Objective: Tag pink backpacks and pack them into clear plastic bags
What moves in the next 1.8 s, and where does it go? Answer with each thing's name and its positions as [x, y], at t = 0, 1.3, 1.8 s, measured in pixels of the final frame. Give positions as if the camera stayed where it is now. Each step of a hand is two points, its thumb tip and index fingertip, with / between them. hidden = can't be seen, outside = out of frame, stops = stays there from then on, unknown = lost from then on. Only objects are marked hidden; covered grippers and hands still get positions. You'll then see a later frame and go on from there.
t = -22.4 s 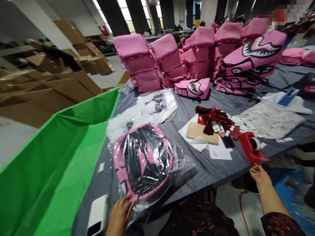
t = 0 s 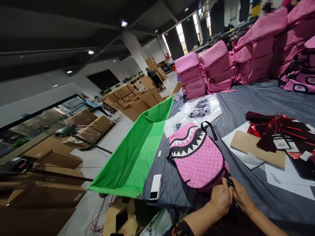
pink shark-mouth backpack: [198, 157] [190, 145] [183, 177]
left hand: [230, 189]/[227, 181] [202, 136]/[200, 146] [166, 128]/[168, 140]
right hand: [232, 186]/[226, 180] [195, 163]/[203, 171] [166, 135]/[174, 131]

